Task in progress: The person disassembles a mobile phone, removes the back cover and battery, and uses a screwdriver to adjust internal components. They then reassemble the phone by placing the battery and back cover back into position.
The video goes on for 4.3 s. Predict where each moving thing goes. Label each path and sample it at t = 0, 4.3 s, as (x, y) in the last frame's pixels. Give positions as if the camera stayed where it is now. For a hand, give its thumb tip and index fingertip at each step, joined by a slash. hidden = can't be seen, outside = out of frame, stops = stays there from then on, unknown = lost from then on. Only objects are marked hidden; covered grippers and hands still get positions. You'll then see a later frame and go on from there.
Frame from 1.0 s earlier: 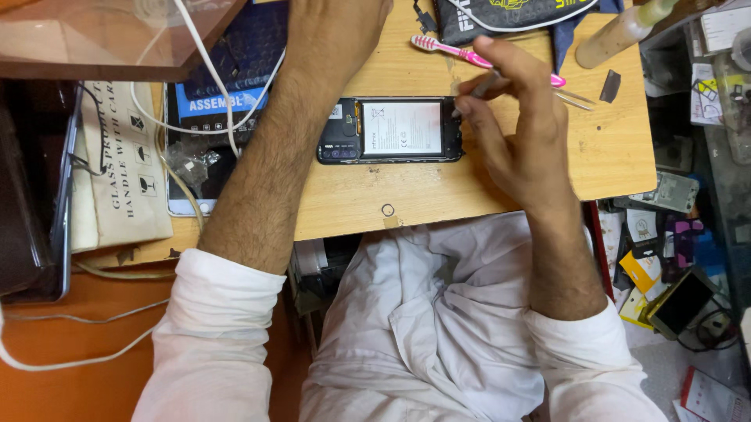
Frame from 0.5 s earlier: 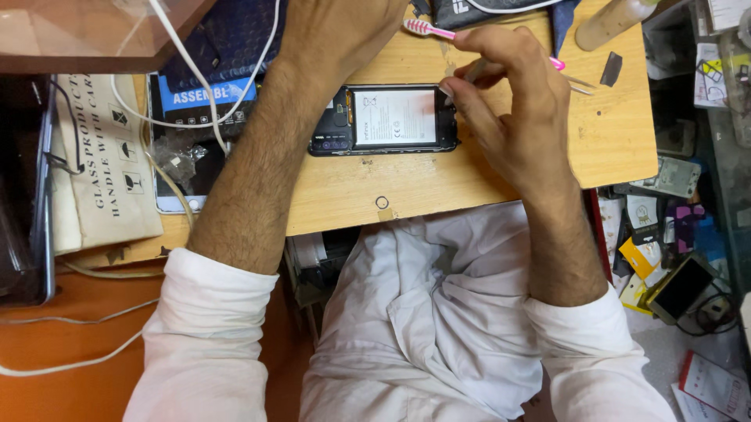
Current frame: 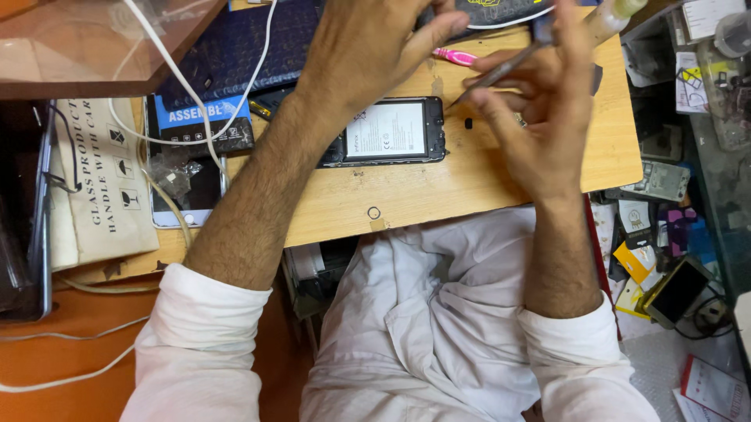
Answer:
right hand: (478, 89)/(571, 6) (493, 99)/(591, 17)

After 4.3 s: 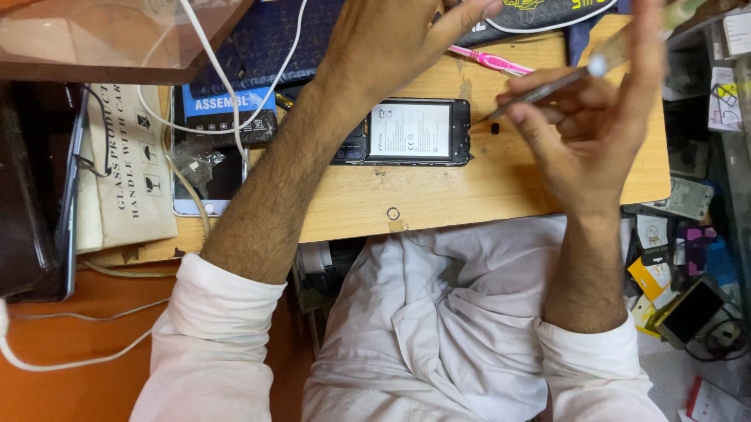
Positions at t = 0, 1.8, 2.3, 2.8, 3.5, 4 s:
small metal precision screwdriver: (542, 91) (518, 94) (506, 103) (502, 95) hidden hidden
right hand: (527, 106)/(638, 30) (493, 106)/(567, 38) (492, 116)/(516, 58) (485, 107)/(493, 60) (479, 128)/(468, 83) (464, 141)/(453, 88)

